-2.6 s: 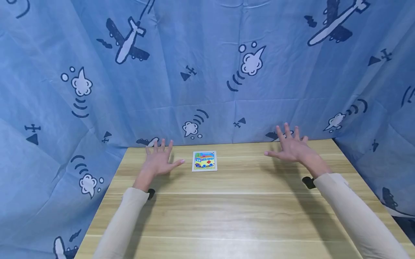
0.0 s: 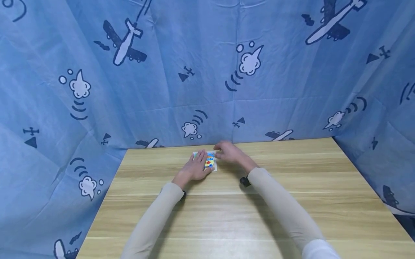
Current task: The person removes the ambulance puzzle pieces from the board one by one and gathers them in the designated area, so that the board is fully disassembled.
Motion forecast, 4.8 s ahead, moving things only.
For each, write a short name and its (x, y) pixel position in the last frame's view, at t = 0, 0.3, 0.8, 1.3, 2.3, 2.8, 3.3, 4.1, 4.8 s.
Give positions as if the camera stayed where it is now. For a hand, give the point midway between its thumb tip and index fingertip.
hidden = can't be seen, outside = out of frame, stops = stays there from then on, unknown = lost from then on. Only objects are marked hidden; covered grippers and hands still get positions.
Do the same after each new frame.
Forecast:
blue and orange puzzle piece: (211, 155) (211, 155) (211, 155) (210, 155) (210, 153) (211, 153) (217, 151) (231, 150) (253, 148)
right hand: (222, 152) (219, 155) (218, 156) (217, 155) (218, 153) (220, 152) (225, 149) (240, 148) (263, 145)

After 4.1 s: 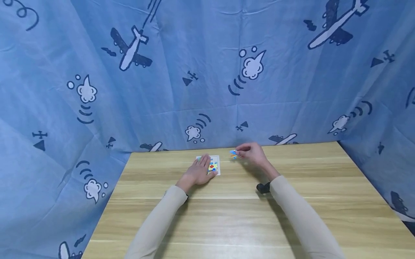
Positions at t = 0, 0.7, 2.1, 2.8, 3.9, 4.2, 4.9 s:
blue and orange puzzle piece: (234, 153) (257, 151) (275, 155) stops
right hand: (243, 151) (266, 149) (285, 153) (284, 153) (283, 153) (281, 149) (253, 147)

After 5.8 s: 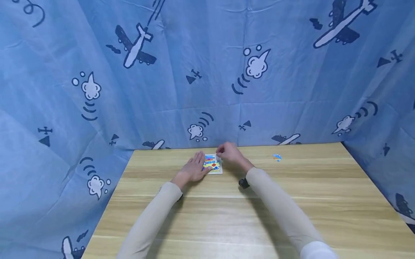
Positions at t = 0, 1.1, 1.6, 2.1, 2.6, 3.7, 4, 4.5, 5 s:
blue and red puzzle piece: (209, 158) (209, 158) (209, 157) (209, 157) (209, 156) (219, 153) (228, 151) (242, 153) (253, 154)
right hand: (224, 154) (219, 157) (219, 157) (219, 156) (220, 156) (230, 152) (239, 151) (253, 153) (265, 153)

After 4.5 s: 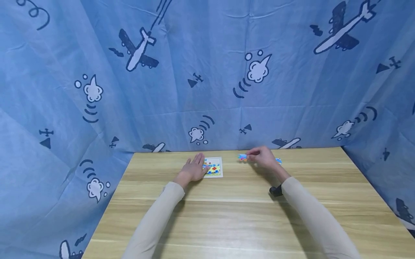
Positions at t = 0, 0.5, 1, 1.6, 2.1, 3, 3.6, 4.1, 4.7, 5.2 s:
blue and red puzzle piece: (243, 156) (254, 158) (261, 158) (265, 158) stops
right hand: (254, 156) (265, 156) (271, 157) (275, 157) (275, 158) (274, 158) (264, 153) (248, 153) (227, 157) (220, 160)

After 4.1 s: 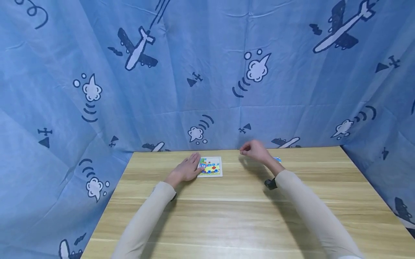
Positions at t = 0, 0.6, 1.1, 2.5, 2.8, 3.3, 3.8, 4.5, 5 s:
green puzzle piece: (203, 160) (203, 160) (203, 160) (202, 160) (202, 159) (202, 158) (210, 153) (221, 151) (232, 152)
right hand: (247, 153) (226, 156) (219, 159) (213, 162) (212, 161) (212, 157) (219, 152) (231, 149) (241, 149)

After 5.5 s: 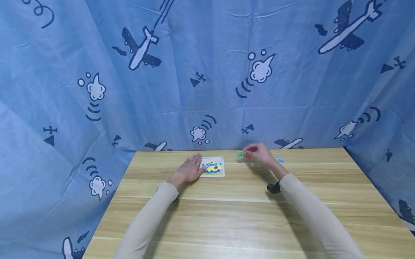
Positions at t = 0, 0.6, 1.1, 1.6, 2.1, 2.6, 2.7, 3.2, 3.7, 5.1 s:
green puzzle piece: (241, 155) (252, 156) (253, 157) (254, 159) stops
right hand: (251, 153) (262, 154) (263, 155) (264, 157) (264, 158) (259, 156) (257, 155) (243, 157) (228, 161) (226, 166)

